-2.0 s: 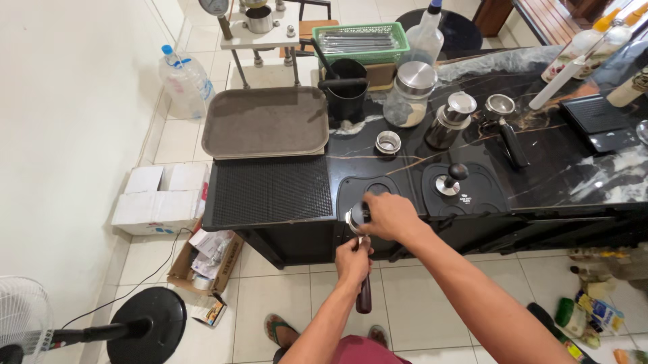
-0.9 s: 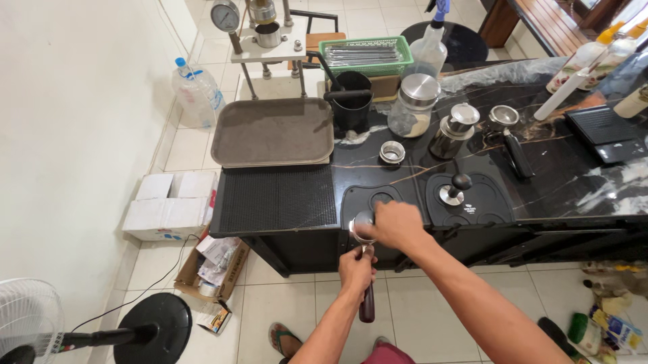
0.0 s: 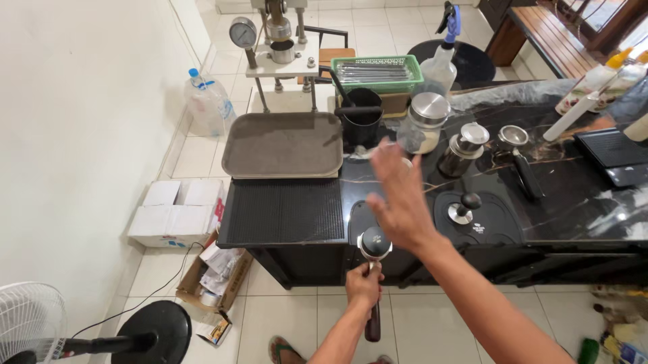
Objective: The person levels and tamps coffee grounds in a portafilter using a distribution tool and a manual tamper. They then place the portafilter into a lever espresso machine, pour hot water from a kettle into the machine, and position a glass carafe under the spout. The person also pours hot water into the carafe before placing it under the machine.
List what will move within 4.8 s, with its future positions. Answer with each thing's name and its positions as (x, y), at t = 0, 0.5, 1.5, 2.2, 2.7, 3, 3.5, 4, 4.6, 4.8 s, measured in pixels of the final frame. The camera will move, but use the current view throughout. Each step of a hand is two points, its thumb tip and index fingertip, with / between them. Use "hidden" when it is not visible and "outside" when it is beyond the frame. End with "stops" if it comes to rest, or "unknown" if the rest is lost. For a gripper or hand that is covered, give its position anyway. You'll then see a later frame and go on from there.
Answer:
round black coffee distribution tool: (376, 241) (375, 241) (373, 243) (373, 245) (374, 242) (373, 242) (374, 245) (370, 242) (371, 242) (383, 223)
right hand: (371, 200)/(379, 156) (335, 205)/(344, 172) (364, 163)/(392, 130) (386, 256)/(362, 234) (373, 245)/(393, 234) (371, 255)/(386, 233) (367, 236)/(384, 224) (367, 241)/(391, 232) (376, 263)/(372, 227) (376, 240)/(384, 204)

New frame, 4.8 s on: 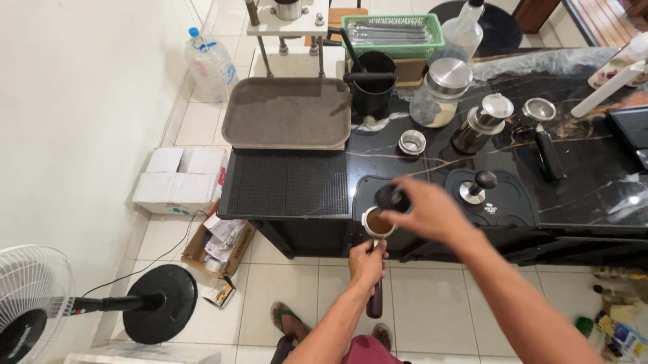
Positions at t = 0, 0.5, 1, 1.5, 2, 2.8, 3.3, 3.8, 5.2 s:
portafilter with dark wooden handle: (376, 255) (378, 253) (377, 254) (386, 255) (422, 258) (485, 258) (481, 253) (475, 253) (475, 257)
round black coffee distribution tool: (392, 199) (430, 192) (401, 192) stops
steel tamper with black knob: (478, 186) (478, 186) (478, 186) (477, 186) (475, 184) (610, 188) (598, 199) (503, 221) (483, 221)
left hand: (385, 241)/(387, 245) (386, 242)/(388, 247) (386, 242)/(389, 246) (395, 245)/(397, 249) (431, 249)/(432, 256) (494, 248)/(493, 249) (488, 242)/(487, 244) (486, 240)/(479, 238) (484, 255)/(484, 256)
right hand: (383, 216)/(394, 179) (420, 207)/(436, 179) (391, 205)/(407, 178) (468, 190)/(473, 166) (464, 186)/(474, 173) (589, 184)/(595, 190) (568, 198)/(573, 195) (486, 222)/(489, 206) (486, 225)/(480, 215)

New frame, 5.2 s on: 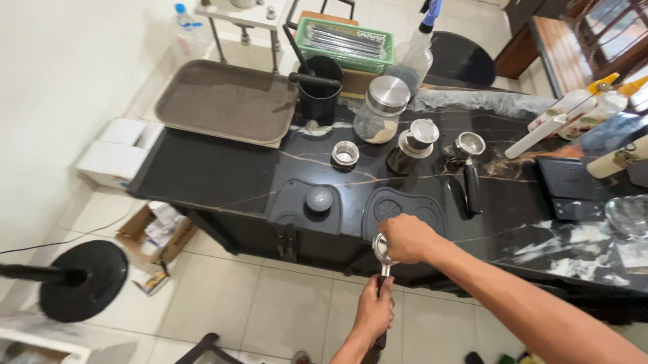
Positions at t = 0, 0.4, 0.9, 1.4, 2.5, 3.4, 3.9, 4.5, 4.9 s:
steel tamper with black knob: (384, 246) (383, 245) (388, 256) (383, 245) (389, 251) (387, 249) (385, 246) (399, 246) (398, 245)
left hand: (391, 281)/(394, 283) (392, 281)/(392, 282) (391, 283)/(392, 289) (391, 281)/(392, 281) (394, 283)/(397, 284) (389, 248)/(396, 269) (383, 252)/(391, 275) (387, 250)/(396, 275) (386, 246)/(400, 273)
right hand: (392, 251)/(391, 240) (392, 248)/(394, 242) (406, 261)/(385, 247) (388, 249)/(387, 240) (402, 263)/(390, 250) (399, 267)/(387, 241) (399, 262)/(400, 250) (416, 219)/(420, 225) (403, 247)/(395, 263)

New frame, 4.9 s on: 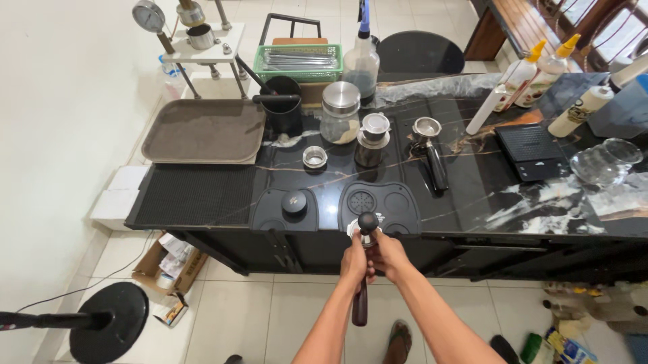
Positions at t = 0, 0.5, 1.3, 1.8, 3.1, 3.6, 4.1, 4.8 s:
steel tamper with black knob: (367, 225) (367, 227) (366, 219) hidden (348, 227) (349, 223) (356, 232) (361, 229)
left hand: (354, 228)/(373, 252) (354, 226)/(370, 248) (354, 218)/(367, 230) (351, 225)/(368, 240) stops
right hand: (375, 228)/(370, 243) (371, 230)/(367, 238) (392, 165)/(399, 154) (333, 173)/(335, 144) (362, 238)/(365, 232) (355, 233)/(366, 225) (376, 242)/(368, 235) (372, 233)/(358, 220)

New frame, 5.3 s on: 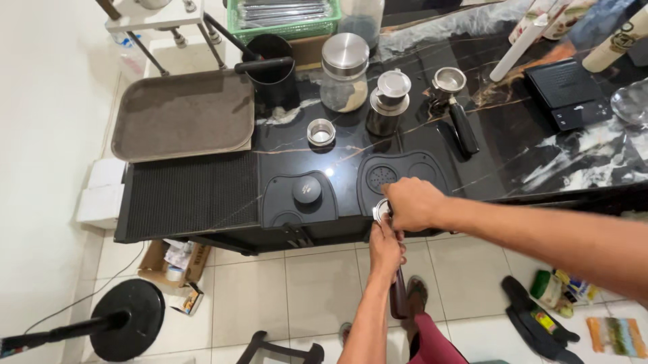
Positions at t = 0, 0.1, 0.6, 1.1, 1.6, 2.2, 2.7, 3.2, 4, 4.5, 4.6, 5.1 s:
portafilter with dark wooden handle: (393, 251) (394, 249) (390, 248) (399, 249) (398, 247) (368, 239) (343, 243) (331, 245) (269, 199) (149, 186) (146, 175) (189, 126)
steel tamper with black knob: (385, 209) (385, 208) (397, 188) (447, 172) (448, 166) (432, 179) (418, 182) (418, 182) (418, 182) (418, 182) (418, 182) hidden
left hand: (383, 214)/(396, 227) (383, 214)/(396, 226) (368, 215)/(397, 230) (366, 219)/(403, 220) (365, 219)/(398, 218) (351, 201)/(379, 214) (324, 204)/(354, 224) (311, 207)/(342, 227) (223, 180)/(259, 174) (108, 161)/(150, 162) (109, 146)/(150, 150) (161, 102)/(201, 118)
right hand: (394, 225)/(393, 202) (392, 224)/(396, 203) (405, 202)/(408, 176) (446, 175)/(454, 164) (454, 151)/(456, 161) (430, 178)/(441, 172) (388, 203)/(392, 174) (339, 234)/(330, 206) (276, 210)/(282, 195) (208, 136)/(221, 137) (182, 145)/(194, 154) (179, 134)/(185, 127)

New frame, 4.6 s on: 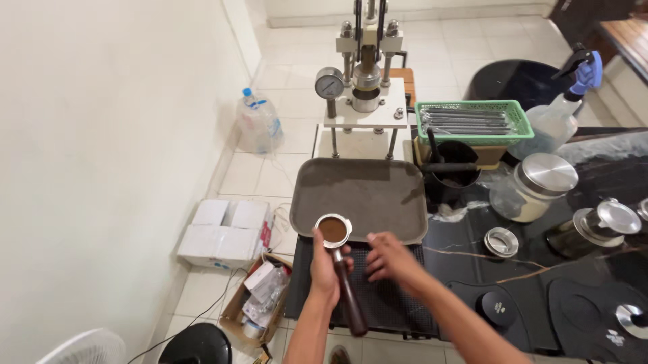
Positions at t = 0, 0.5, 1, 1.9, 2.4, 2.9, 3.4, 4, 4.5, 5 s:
portafilter with dark wooden handle: (340, 266) (375, 216) (366, 190) (356, 155) (354, 154) (360, 151) (369, 152) (349, 152) (365, 148) (368, 153)
left hand: (312, 232)/(342, 238) (344, 188)/(368, 203) (285, 158)/(299, 167) (354, 33)/(335, 11) (323, 64)/(312, 54) (330, 129)/(323, 115) (328, 123)/(323, 116) stops
right hand: (373, 237)/(371, 243) (367, 224)/(367, 215) (360, 196)/(359, 190) (350, 155)/(351, 154) (348, 148)/(351, 146) (352, 148)/(354, 145) (364, 150)/(365, 145) (343, 147)/(353, 141) (359, 148)/(361, 142) (363, 148)/(363, 146)

